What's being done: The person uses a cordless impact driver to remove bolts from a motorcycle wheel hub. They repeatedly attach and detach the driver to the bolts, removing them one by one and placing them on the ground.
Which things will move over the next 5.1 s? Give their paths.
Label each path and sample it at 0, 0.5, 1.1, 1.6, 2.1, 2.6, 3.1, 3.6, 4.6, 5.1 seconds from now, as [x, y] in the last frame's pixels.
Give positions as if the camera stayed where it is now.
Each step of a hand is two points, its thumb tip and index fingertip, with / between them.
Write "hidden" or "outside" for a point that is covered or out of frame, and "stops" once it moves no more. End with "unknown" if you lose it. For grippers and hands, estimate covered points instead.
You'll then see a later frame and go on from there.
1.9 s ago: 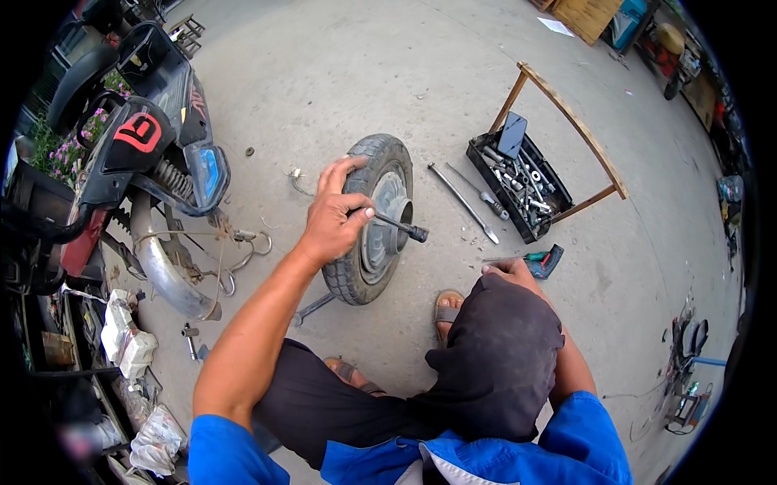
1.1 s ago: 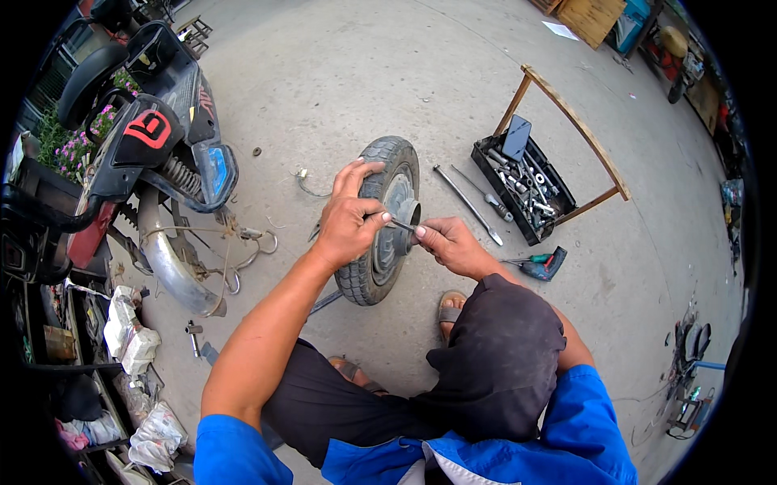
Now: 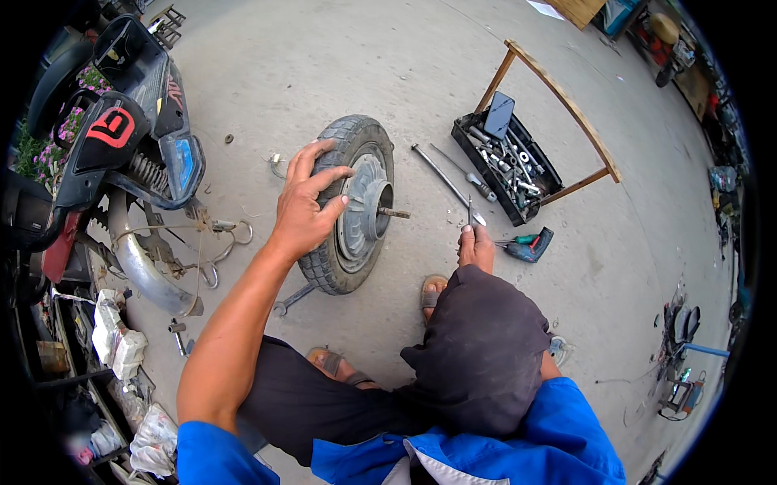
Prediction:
screwdriver bit with black socket adapter: [470, 215] [460, 247] [378, 260] [373, 261] [374, 258] [377, 255] stops
left hand: [343, 201]/[351, 176] [356, 200]/[364, 168] [346, 176]/[319, 140] [350, 177]/[321, 142] [352, 175]/[325, 141] [355, 167]/[326, 135] [346, 163]/[318, 132] [324, 166]/[297, 139] [317, 168]/[289, 142] unknown
right hand: [468, 226]/[464, 238] [459, 251]/[462, 256] [392, 262]/[399, 264] [388, 262]/[396, 266] [387, 261]/[389, 258] [383, 255]/[383, 253] [502, 284]/[510, 274] [499, 333]/[507, 324] [450, 284]/[436, 271] [443, 282]/[427, 272]

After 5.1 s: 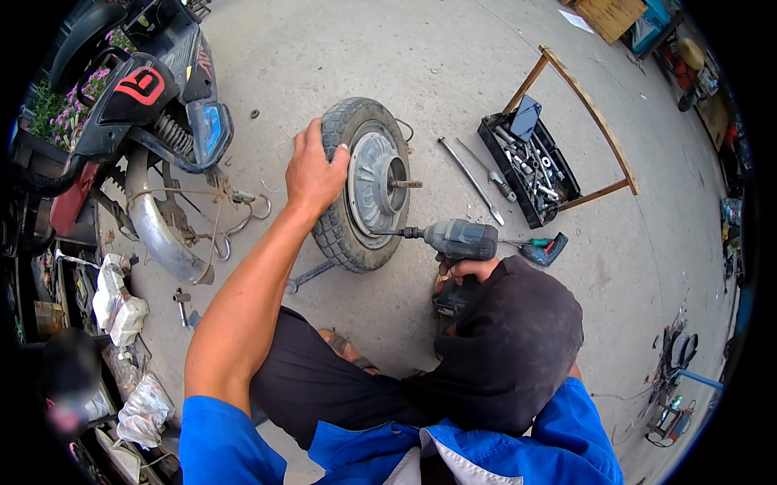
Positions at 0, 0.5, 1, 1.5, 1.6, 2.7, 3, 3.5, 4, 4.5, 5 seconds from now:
scooter wheel with hub motor: [363, 183] [360, 184] [366, 183] [360, 185] [359, 185] [357, 184] [357, 184] [353, 187] [350, 196] [307, 189] [284, 192]
screwdriver bit with black socket adapter: [401, 233] [397, 234] [402, 232] [397, 235] [397, 237] [429, 253] [429, 253] [416, 261] [425, 200] [348, 207] [349, 211]
cordless impact driver: [461, 246] [457, 243] [461, 247] [456, 252] [455, 253] [483, 277] hidden hidden hidden hidden hidden
right hand: [459, 272]/[444, 260] [460, 267]/[457, 251] [456, 273]/[449, 263] [453, 277]/[444, 266] [450, 278]/[442, 268] [496, 287]/[497, 281] [503, 290]/[505, 285] [423, 272]/[430, 260] [428, 202]/[418, 206] [359, 200]/[357, 211] [349, 202]/[346, 209]

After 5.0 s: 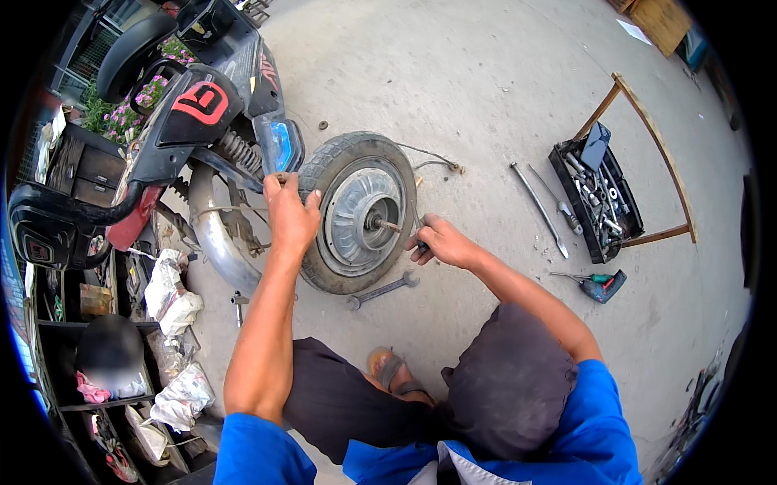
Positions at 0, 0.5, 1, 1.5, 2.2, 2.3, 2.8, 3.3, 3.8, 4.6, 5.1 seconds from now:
screwdriver bit with black socket adapter: [422, 242] [419, 253] [391, 263] stops
cordless impact driver: hidden hidden [553, 309] [553, 309] [553, 309] [553, 309] [547, 336] [524, 313] [484, 276] [437, 300] [428, 302]
left hand: [315, 195]/[291, 172] [312, 197]/[287, 177] [308, 194]/[287, 176] [309, 194]/[287, 175] [306, 194]/[284, 174] [304, 196]/[283, 176] [383, 256]/[378, 252] [368, 261]/[367, 256] [384, 282]/[388, 291] [391, 261]/[399, 265] [389, 262]/[398, 266]
right hand: [422, 231]/[418, 236] [428, 261]/[430, 264] [398, 270]/[402, 270] [394, 266]/[397, 271] [385, 261]/[388, 271] [393, 255]/[396, 269] [555, 328]/[571, 315] [533, 342]/[542, 334] [472, 285]/[473, 278] [427, 313]/[423, 305] [418, 315]/[416, 309]

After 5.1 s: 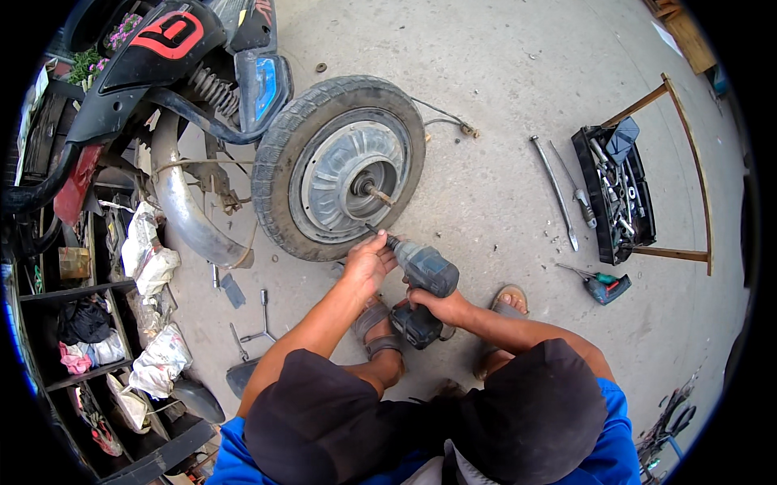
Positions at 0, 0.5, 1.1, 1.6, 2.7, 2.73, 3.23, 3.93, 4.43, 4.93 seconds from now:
screwdriver bit with black socket adapter: [385, 236] [384, 237] [415, 242] [445, 237] [442, 234] [442, 233] [437, 242] [454, 245] [468, 242] [513, 236]
cordless impact driver: [425, 284] [426, 287] [451, 298] [466, 295] [465, 298] [464, 298] [434, 315] [464, 311] [470, 315] [470, 315]
left hand: [383, 229]/[392, 234] [378, 229]/[389, 232] [396, 223]/[413, 231] [439, 217]/[443, 221] [425, 206]/[439, 214] [425, 204]/[439, 214] [435, 216]/[446, 220] [458, 228]/[469, 232] [466, 235]/[473, 234] [456, 243]/[460, 248]
right hand: [410, 294]/[409, 286] [410, 297]/[408, 289] [432, 315]/[437, 307] [446, 314]/[453, 307] [451, 316]/[457, 298] [452, 316]/[458, 298] [447, 336]/[454, 314] [465, 324]/[469, 311] [465, 254]/[458, 263] [514, 239]/[517, 248]

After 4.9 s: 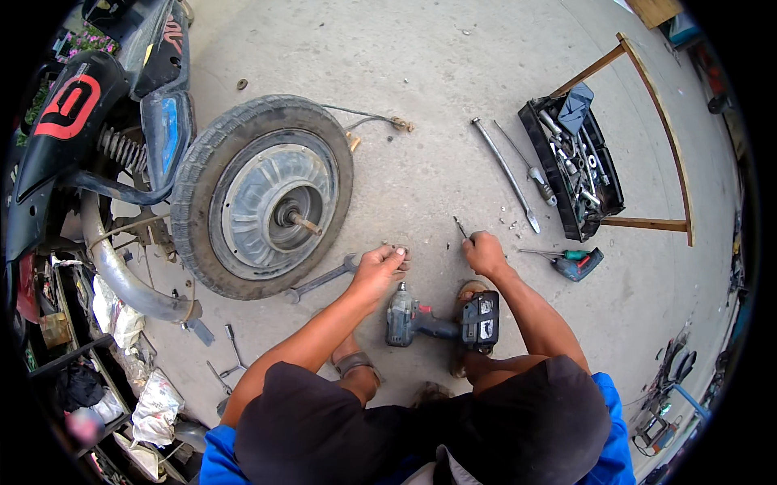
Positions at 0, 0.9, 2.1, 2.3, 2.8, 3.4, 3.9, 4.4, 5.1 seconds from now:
screwdriver bit with black socket adapter: [464, 230] [389, 255] [346, 234] [349, 233] [345, 233] [348, 228] [347, 228] [348, 232] [385, 236]
cordless impact driver: [433, 324] [433, 324] [421, 318] [419, 314] [418, 278] [396, 279] [392, 275] [392, 281] [392, 310]
left hand: [403, 250]/[409, 252] [382, 247]/[392, 252] [334, 223]/[344, 226] [335, 222]/[345, 225] [332, 220]/[342, 222] [334, 219]/[342, 220] [333, 218]/[343, 219] [333, 219]/[348, 222] [383, 231]/[393, 247]
right hand: [467, 231]/[472, 240] [395, 280]/[388, 254] [429, 336]/[429, 313] [426, 333]/[430, 307] [399, 301]/[407, 292] [379, 293]/[376, 281] [372, 285]/[369, 277] [374, 298]/[373, 286] [412, 303]/[396, 289]

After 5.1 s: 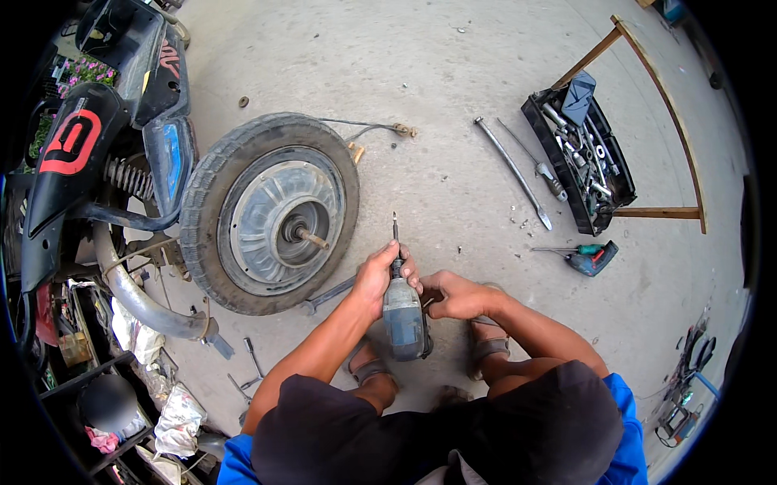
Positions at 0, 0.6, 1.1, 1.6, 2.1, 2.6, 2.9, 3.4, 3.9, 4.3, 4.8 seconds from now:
screwdriver bit with black socket adapter: [396, 244] [417, 248] [423, 248] [422, 247] [447, 234] [496, 207] [462, 202] [454, 194] [392, 194] [358, 190] [359, 190]
cordless impact driver: [404, 319] [411, 328] [414, 330] [416, 328] [421, 332] [413, 321] [412, 321] [413, 324] [415, 324] [417, 328] [418, 331]
left hand: [394, 239]/[405, 255] [418, 246]/[425, 264] [424, 246]/[429, 265] [421, 244]/[429, 263] [447, 273]/[442, 260] [429, 268]/[427, 254] [430, 271]/[431, 258] [430, 271]/[431, 259] [430, 271]/[432, 261] [432, 277]/[435, 265] [432, 279]/[436, 267]
right hand: [426, 310]/[410, 296] [422, 222]/[412, 228] [427, 223]/[419, 228] [427, 222]/[415, 232] [456, 209]/[443, 219] [487, 222]/[481, 234] [482, 228]/[477, 232] [452, 200]/[464, 198] [403, 196]/[406, 196] [363, 197]/[368, 196] [364, 196]/[370, 196]

